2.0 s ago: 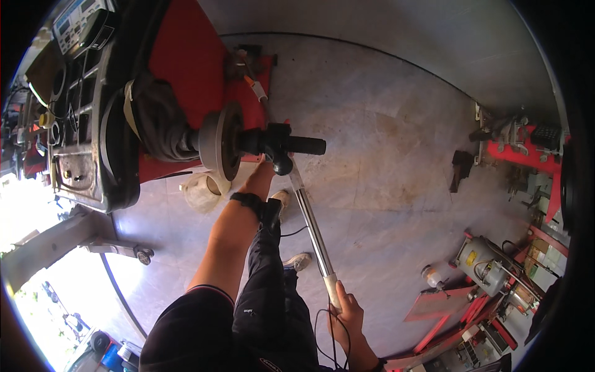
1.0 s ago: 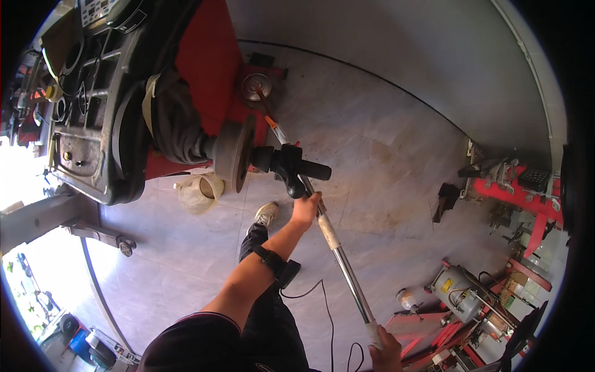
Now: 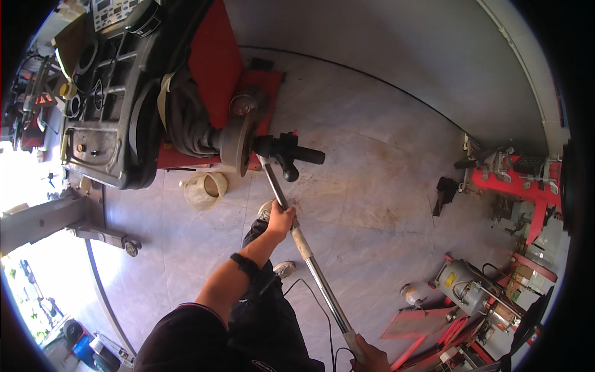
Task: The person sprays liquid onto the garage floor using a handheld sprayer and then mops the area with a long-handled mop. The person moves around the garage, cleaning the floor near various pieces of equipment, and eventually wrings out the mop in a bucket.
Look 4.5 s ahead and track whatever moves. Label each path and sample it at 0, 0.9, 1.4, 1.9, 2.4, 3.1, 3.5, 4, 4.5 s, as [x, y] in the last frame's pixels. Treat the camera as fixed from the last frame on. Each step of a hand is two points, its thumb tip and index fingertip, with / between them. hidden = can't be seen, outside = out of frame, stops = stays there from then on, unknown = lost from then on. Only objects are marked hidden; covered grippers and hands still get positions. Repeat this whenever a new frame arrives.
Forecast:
left hand: [294, 209]/[287, 204] [306, 172]/[303, 169] [324, 246]/[318, 243] [330, 294]/[326, 293] [323, 209]/[314, 200] [308, 291]/[298, 284] [327, 208]/[317, 199] [328, 167]/[318, 157] [376, 190]/[365, 174]
right hand: [355, 362]/[357, 339] [343, 328]/[355, 303] outside/[351, 360] outside [332, 339]/[342, 320] outside [327, 323]/[336, 305] [339, 263]/[349, 245] [365, 277]/[378, 259]

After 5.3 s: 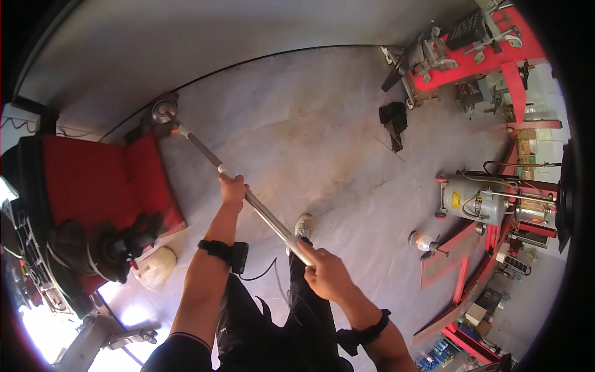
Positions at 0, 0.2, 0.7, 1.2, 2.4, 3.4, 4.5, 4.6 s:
left hand: [241, 176]/[230, 173] [304, 160]/[292, 157] [373, 146]/[357, 135] [361, 150]/[345, 141] [390, 152]/[379, 140] [395, 157]/[389, 145] [386, 158]/[375, 143] [384, 159]/[373, 144]
right hand: [310, 268]/[303, 241] [374, 246]/[372, 221] [411, 227]/[414, 205] [405, 241]/[407, 214] [425, 217]/[426, 199] [394, 213]/[400, 202] [394, 229]/[399, 211] [393, 230]/[398, 212]

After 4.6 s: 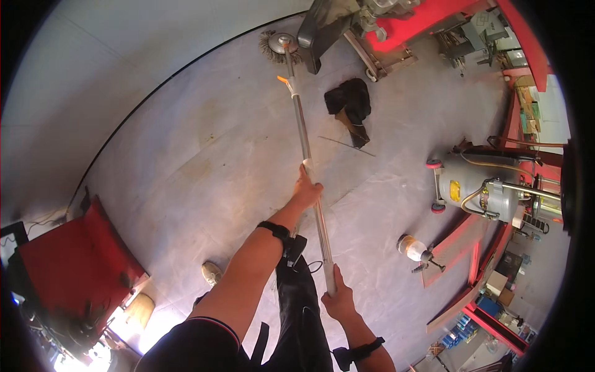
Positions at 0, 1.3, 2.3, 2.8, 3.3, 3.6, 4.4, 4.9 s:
left hand: [320, 186]/[303, 164] [343, 233]/[316, 209] [181, 295]/[173, 288] [247, 268]/[239, 265] [392, 231]/[372, 221] [417, 225]/[396, 212] [300, 301]/[281, 294] [219, 324]/[215, 321]
right hand: [327, 296]/[339, 268] [355, 354]/[370, 323] outside/[221, 370] [350, 364]/[331, 341] [429, 340]/[438, 311] [432, 336]/[444, 307] outside outside

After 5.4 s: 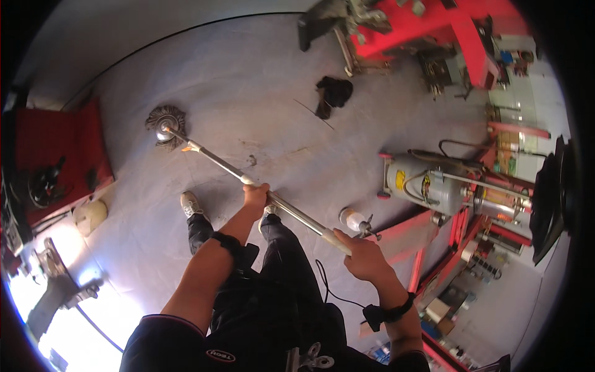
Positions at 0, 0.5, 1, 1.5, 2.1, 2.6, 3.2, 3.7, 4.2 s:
black rag: [333, 95] [333, 95] [333, 95] [333, 95] [333, 95] [333, 95] [363, 105] [373, 101] [371, 100]
left hand: [268, 185]/[263, 186] [361, 196]/[347, 188] [363, 205]/[348, 195] [305, 227]/[291, 221] [194, 246]/[192, 244] [293, 238]/[286, 236] [385, 222]/[374, 216] [375, 186]/[368, 183] [370, 186]/[365, 187]
right hand: [350, 257]/[338, 231] [384, 279]/[390, 257] [375, 291]/[384, 267] [358, 328]/[356, 297] [268, 314]/[245, 291] [366, 300]/[357, 280] [394, 296]/[403, 278] [383, 261]/[393, 242] [377, 268]/[384, 247]

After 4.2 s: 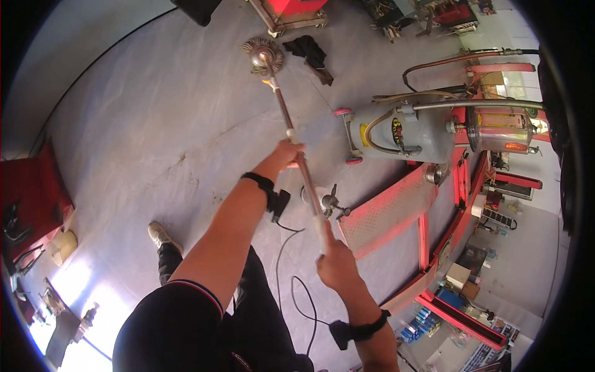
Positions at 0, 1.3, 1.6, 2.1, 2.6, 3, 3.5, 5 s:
left hand: [305, 144]/[301, 147] [120, 251]/[124, 250] [111, 269]/[114, 270] [219, 261]/[225, 271] [330, 258]/[330, 260] [244, 289]/[245, 289] [122, 293]/[126, 295] [297, 327]/[297, 329]
right hand: [326, 260]/[331, 225] [134, 337]/[110, 300] [131, 323]/[112, 306] [322, 348]/[292, 334] [386, 364]/[385, 345] outside [160, 352]/[141, 341] outside

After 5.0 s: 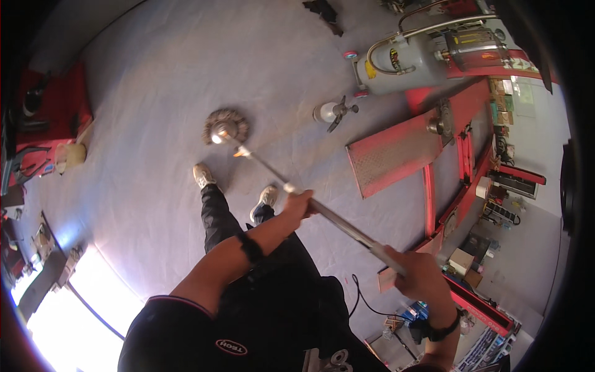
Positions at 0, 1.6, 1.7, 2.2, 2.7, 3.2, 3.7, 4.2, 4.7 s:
left hand: [311, 191]/[311, 199] [124, 217]/[126, 218] [128, 217]/[130, 218] [136, 185]/[137, 184] [125, 194]/[126, 192] [142, 230]/[142, 228] [175, 239]/[176, 239] [164, 247]/[166, 245] [167, 271]/[170, 268]
right hand: [400, 276]/[389, 248] [350, 48]/[351, 42] [349, 45]/[349, 40] [336, 86]/[338, 72] [320, 113]/[325, 98] [324, 43]/[326, 39] [322, 61]/[322, 60] [312, 133]/[306, 117] [237, 150]/[220, 133]

